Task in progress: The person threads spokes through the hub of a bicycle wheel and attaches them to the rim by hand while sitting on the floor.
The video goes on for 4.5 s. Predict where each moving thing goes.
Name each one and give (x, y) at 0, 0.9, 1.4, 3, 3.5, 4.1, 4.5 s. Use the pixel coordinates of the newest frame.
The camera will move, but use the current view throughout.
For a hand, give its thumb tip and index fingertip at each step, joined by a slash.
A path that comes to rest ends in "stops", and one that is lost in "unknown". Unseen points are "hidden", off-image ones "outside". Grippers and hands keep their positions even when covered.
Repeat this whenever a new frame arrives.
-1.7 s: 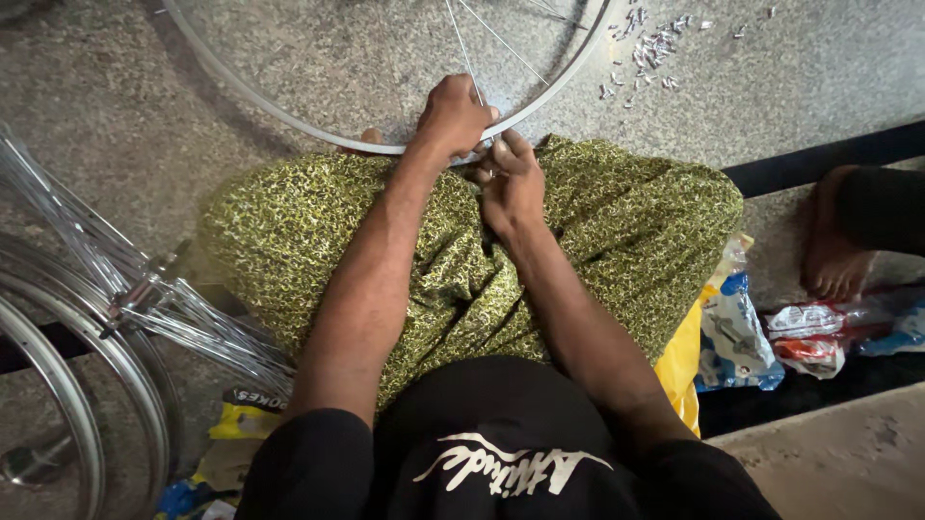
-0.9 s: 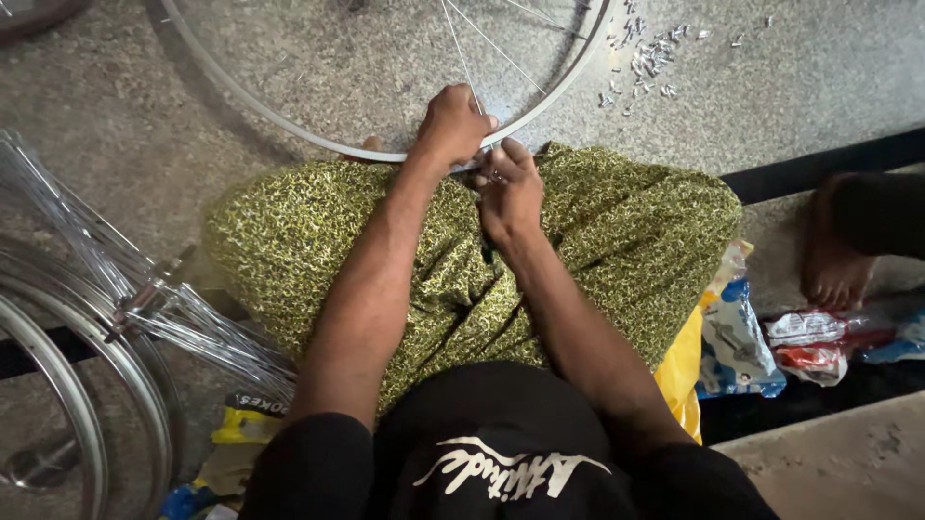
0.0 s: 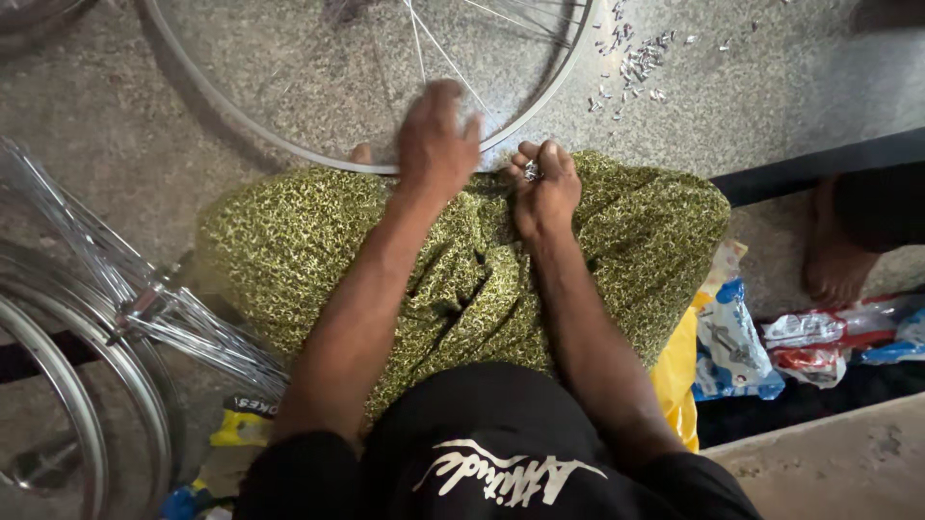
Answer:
partly laced silver bicycle wheel: (376, 38) (375, 34) (377, 33) outside outside outside outside
handful of small metal spoke nipples: (530, 170) (519, 173) (508, 160) (506, 147) (509, 125) (487, 137) (560, 133)
dull gray spoked bicycle wheel: (32, 12) (32, 12) (32, 12) hidden outside outside outside
left hand: (476, 121)/(455, 85) (497, 149)/(495, 121) (501, 148)/(494, 122) unknown
right hand: (549, 148)/(541, 141) (516, 150)/(518, 140) (532, 127)/(518, 128) (531, 108)/(509, 118) (534, 87)/(509, 100) (503, 105)/(485, 114) (568, 116)/(558, 115)

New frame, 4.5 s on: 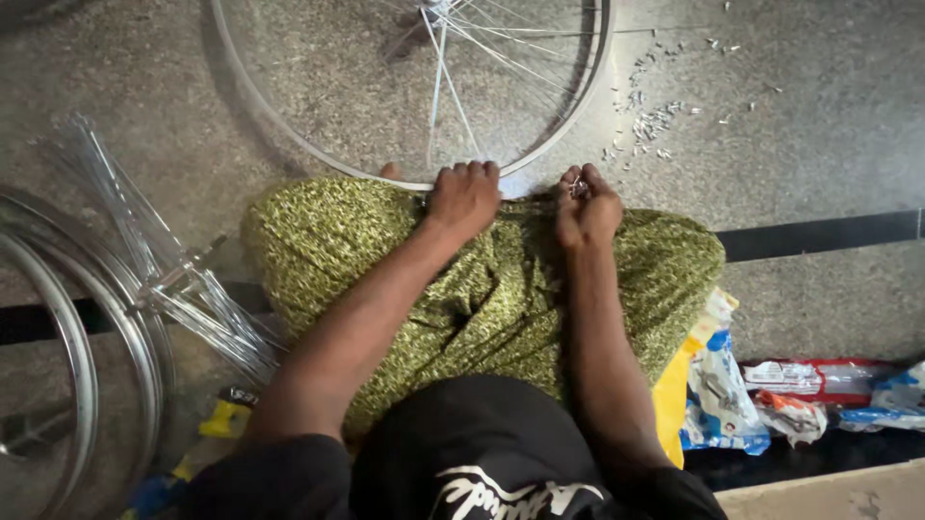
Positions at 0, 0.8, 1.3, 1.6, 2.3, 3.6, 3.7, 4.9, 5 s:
partly laced silver bicycle wheel: (416, 32) (391, 16) outside outside outside outside outside outside outside
left hand: (485, 188)/(485, 178) (459, 81)/(455, 82) (457, 4)/outside outside outside outside outside (471, 47)/(478, 64) (483, 83)/(487, 108)
right hand: (586, 174)/(577, 171) (573, 154)/(580, 142) (579, 140)/(583, 133) (578, 140)/(581, 130) (502, 27)/outside outside outside (543, 57)/(542, 52) (542, 59)/(540, 53)

